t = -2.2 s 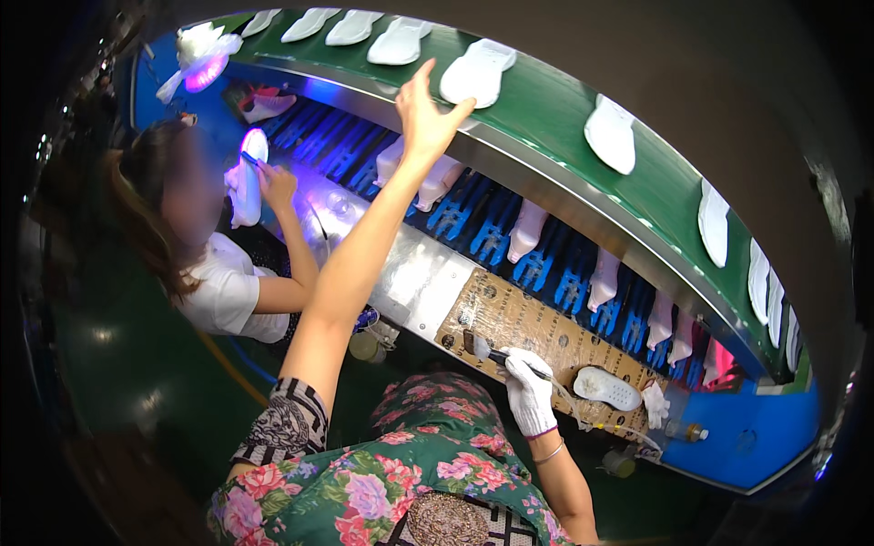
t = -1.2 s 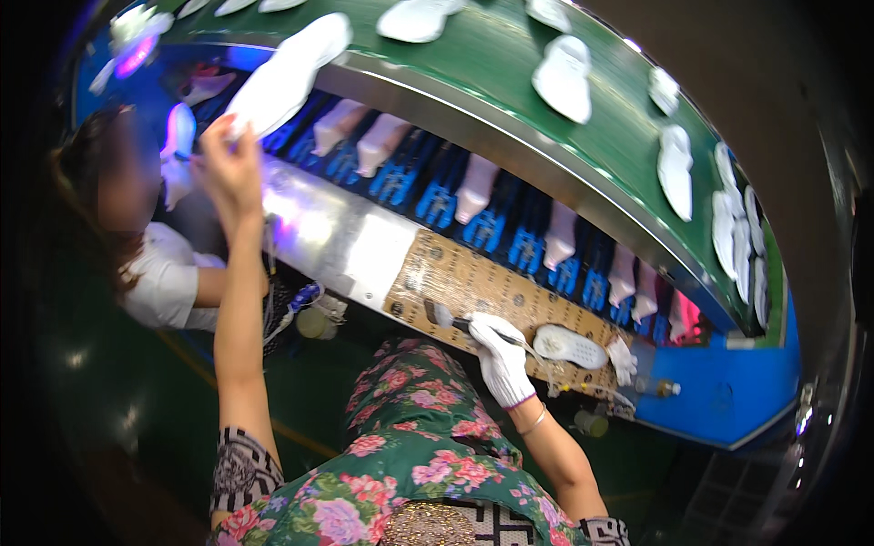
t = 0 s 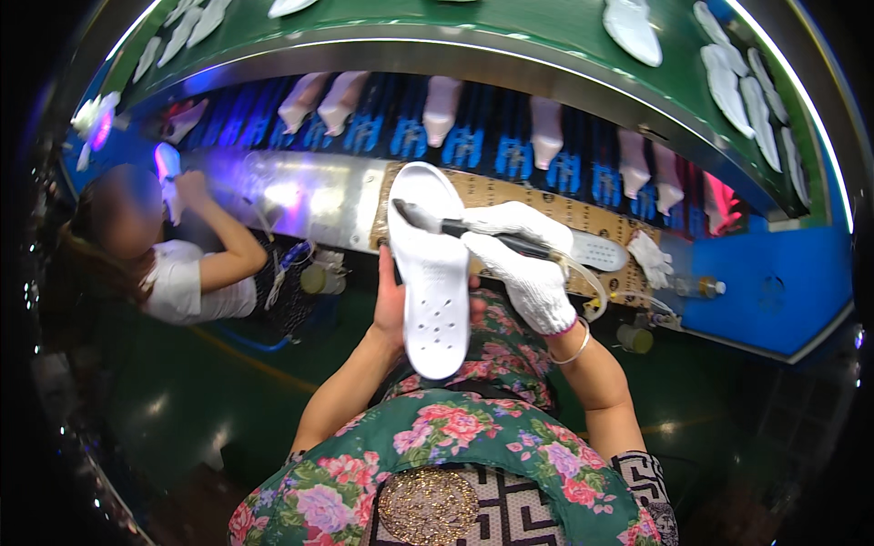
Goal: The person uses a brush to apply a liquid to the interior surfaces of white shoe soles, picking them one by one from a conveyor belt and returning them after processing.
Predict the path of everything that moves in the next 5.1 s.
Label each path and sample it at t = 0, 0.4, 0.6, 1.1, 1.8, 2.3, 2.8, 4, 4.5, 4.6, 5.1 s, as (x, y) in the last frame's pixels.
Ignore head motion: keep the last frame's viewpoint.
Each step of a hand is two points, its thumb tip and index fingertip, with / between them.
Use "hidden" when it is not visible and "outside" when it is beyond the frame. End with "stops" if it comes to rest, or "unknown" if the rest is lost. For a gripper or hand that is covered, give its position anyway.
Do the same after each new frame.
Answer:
white shoe sole: (433, 270) (437, 255) (434, 252) (402, 242) (363, 219) (339, 207) (341, 201) (406, 213) (390, 206) (384, 200) (395, 238)
glue brush with feed tube: (459, 227) (452, 192) (426, 233) (414, 219) (378, 259) (382, 248) (384, 294) (375, 288) (390, 278) (405, 261) (420, 229)
left hand: (373, 247)/(468, 257) (385, 243)/(463, 225) (393, 238)/(455, 221) (354, 234)/(424, 212) (309, 224)/(394, 195) (293, 220)/(385, 192) (286, 206)/(379, 191) (409, 177)/(423, 212) (402, 169)/(427, 198) (374, 158)/(422, 178) (403, 240)/(428, 238)
right hand: (473, 248)/(470, 228) (456, 222)/(445, 202) (437, 258)/(425, 242) (423, 240)/(419, 221) (398, 281)/(384, 267) (400, 284)/(382, 266) (396, 313)/(380, 304) (391, 310)/(375, 302) (407, 291)/(400, 279) (421, 268)/(416, 254) (432, 240)/(428, 228)

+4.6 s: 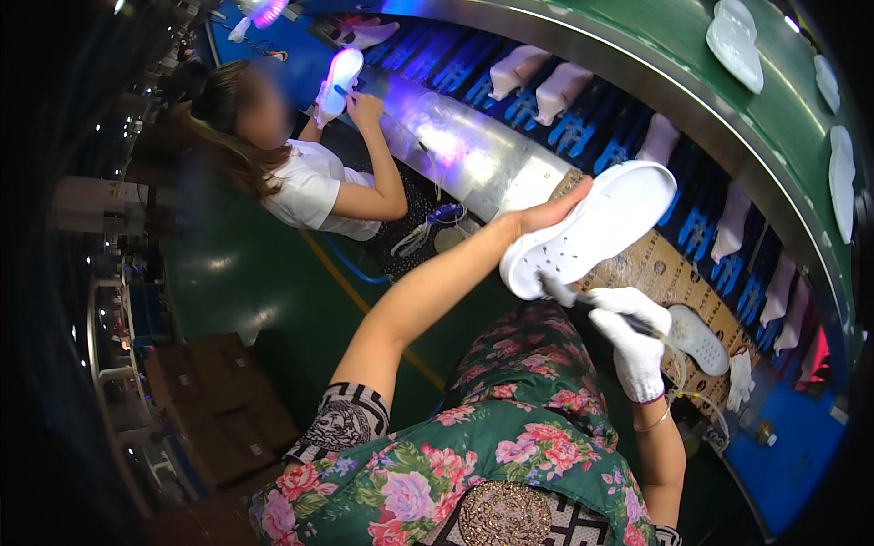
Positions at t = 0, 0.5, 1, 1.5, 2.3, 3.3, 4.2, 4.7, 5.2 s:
white shoe sole: (591, 229) (578, 266) (569, 269) (591, 262) (585, 247) (573, 282) (569, 284) (566, 263) (572, 213)
glue brush with feed tube: (587, 302) (612, 277) (593, 282) (621, 245) (603, 257) (610, 294) (604, 295) (587, 270) (565, 274)
left hand: (594, 179)/(622, 216) (578, 266)/(596, 273) (508, 261)/(569, 260) (543, 251)/(608, 252) (544, 249)/(598, 246) (543, 213)/(590, 227) (551, 294)/(575, 241) (495, 250)/(572, 247) (493, 221)/(599, 215)
right hand: (597, 316)/(600, 301) (618, 293)/(620, 281) (597, 308)/(601, 295) (618, 281)/(623, 269) (604, 291)/(615, 271) (616, 315)/(625, 300) (609, 315)/(616, 301) (587, 299)/(589, 281) (569, 302)/(569, 289)

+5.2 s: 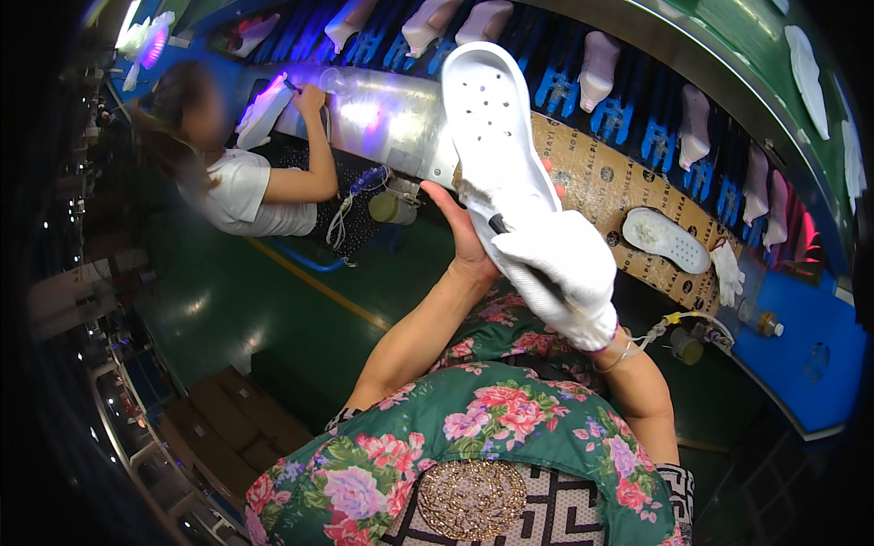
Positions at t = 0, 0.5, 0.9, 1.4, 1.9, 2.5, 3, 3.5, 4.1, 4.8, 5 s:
white shoe sole: (498, 153) (484, 137) (483, 129) (511, 127) (499, 148) (533, 142) (577, 143) (584, 134) (535, 118) (500, 153) (444, 106)
glue brush with feed tube: (501, 227) (533, 203) (521, 232) (523, 213) (512, 269) (505, 265) (501, 275) (489, 276) (486, 255) (533, 194) (608, 176)
left hand: (412, 186)/(531, 147) (389, 170)/(511, 123) (392, 146)/(524, 119) (420, 144)/(543, 125) (406, 138)/(534, 120) (417, 88)/(551, 96) (460, 78)/(565, 109) (460, 76)/(558, 99) (427, 82)/(526, 87) (415, 122)/(505, 121) (335, 98)/(464, 81)
right hand: (515, 256)/(509, 244) (546, 229)/(545, 210) (533, 261)/(527, 252) (528, 252)/(522, 239) (534, 294)/(533, 277) (517, 299)/(509, 292) (515, 307)/(506, 294) (505, 309)/(500, 292) (504, 281)/(498, 266) (539, 210)/(536, 195) (619, 194)/(622, 178)

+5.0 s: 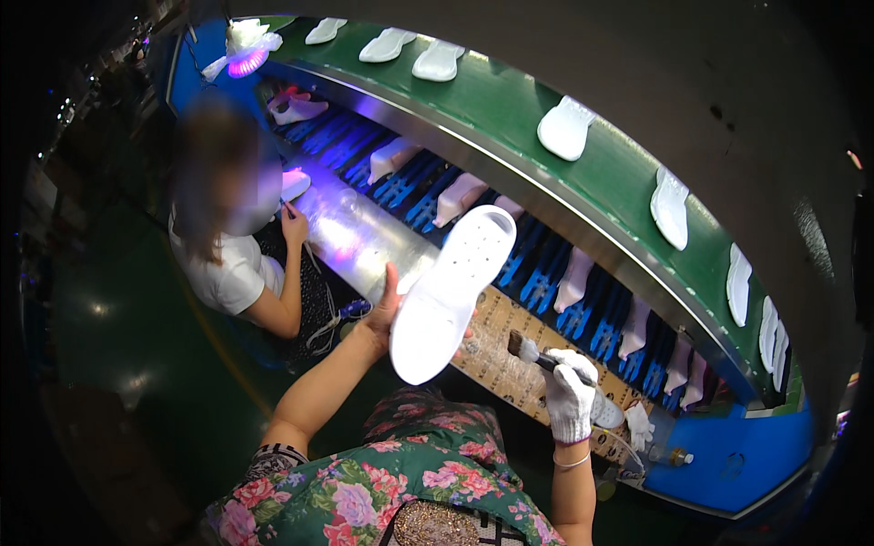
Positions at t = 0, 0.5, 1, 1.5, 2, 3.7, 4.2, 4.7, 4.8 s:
white shoe sole: (452, 293) (488, 89) (488, 89) hidden hidden hidden hidden hidden hidden
white shoe sole: (438, 60) (438, 60) (438, 60) hidden hidden (520, 391) (524, 366) (519, 358) (517, 359)
glue brush with feed tube: (548, 362) (510, 353) (497, 342) (484, 327) (522, 336) (602, 372) (596, 368) (570, 352) (571, 352)
left hand: (380, 257)/(467, 277) (445, 98)/(485, 114) (450, 76)/(480, 94) (381, 81)/(370, 88) unknown
right hand: (554, 374)/(557, 363) (520, 360)/(523, 350) (506, 346)/(508, 338) (495, 329)/(493, 321) (531, 337)/(528, 329) (614, 378)/(608, 363) (605, 371)/(594, 364) (575, 365)/(573, 347) (572, 365)/(568, 348)

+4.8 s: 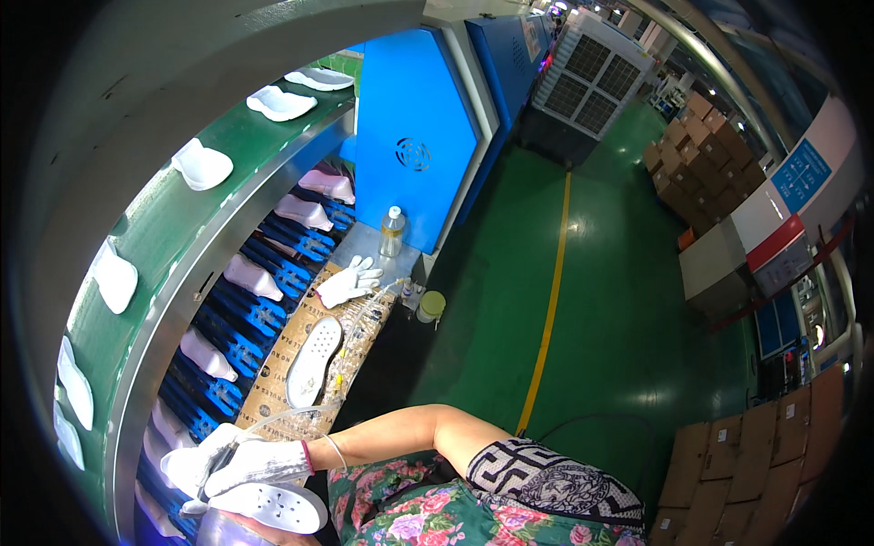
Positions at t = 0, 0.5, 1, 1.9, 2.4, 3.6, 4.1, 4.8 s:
white shoe sole: (249, 495) (238, 494) (237, 510) (252, 523) (245, 532) outside outside (222, 526)
glue brush with feed tube: (212, 486) (219, 474) (206, 490) (231, 529) (228, 530) outside outside outside
left hand: (217, 498)/(220, 465) (228, 523)/(224, 479) (240, 530)/(231, 479) (255, 543)/(244, 486) outside/(238, 501) outside/(221, 527) outside/(214, 523) (204, 533)/(223, 490)
right hand: (221, 488)/(211, 483) (229, 487)/(220, 480) (229, 492)/(205, 485) (247, 523)/(232, 525) (254, 530)/(241, 535) outside outside outside

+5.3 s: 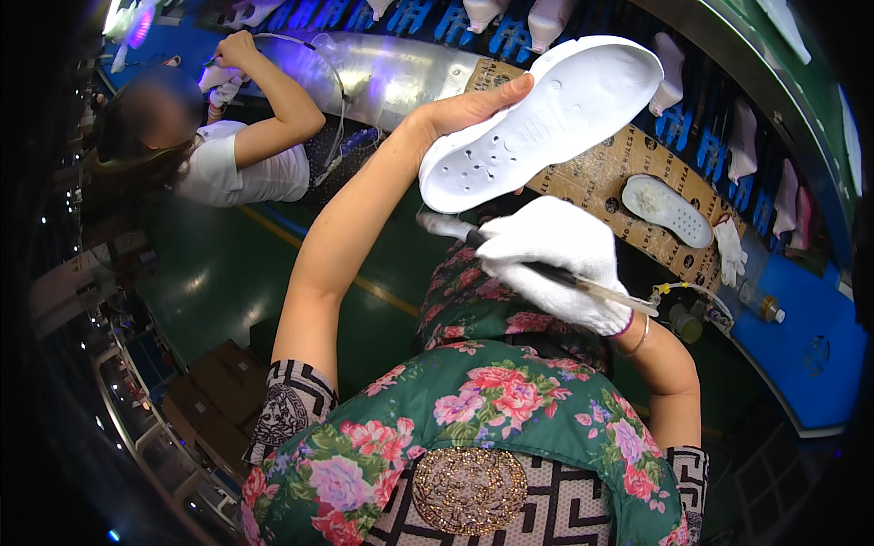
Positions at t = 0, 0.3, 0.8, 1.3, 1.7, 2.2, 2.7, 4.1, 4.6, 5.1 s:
white shoe sole: (541, 126) (539, 139) (523, 132) (504, 151) (505, 173) (499, 152) (536, 160) (486, 98) (463, 69) (461, 75)
glue brush with feed tube: (477, 238) (486, 224) (491, 204) (549, 145) (528, 190) (536, 173) (564, 113) (524, 134) (489, 161) (487, 189)
left hand: (523, 76)/(557, 124) (549, 94)/(549, 147) (541, 89)/(538, 130) (497, 134)/(533, 133) (434, 141)/(504, 134) (425, 148)/(525, 127) (489, 171)/(562, 157) (415, 115)/(520, 79) (386, 103)/(513, 68) (379, 91)/(501, 68)
right hand: (501, 264)/(492, 250) (506, 261)/(490, 248) (512, 239)/(504, 226) (560, 170)/(561, 150) (536, 223)/(536, 209) (548, 215)/(549, 194) (566, 178)/(561, 140) (529, 170)/(536, 150) (508, 204)/(500, 189) (505, 222)/(503, 202)

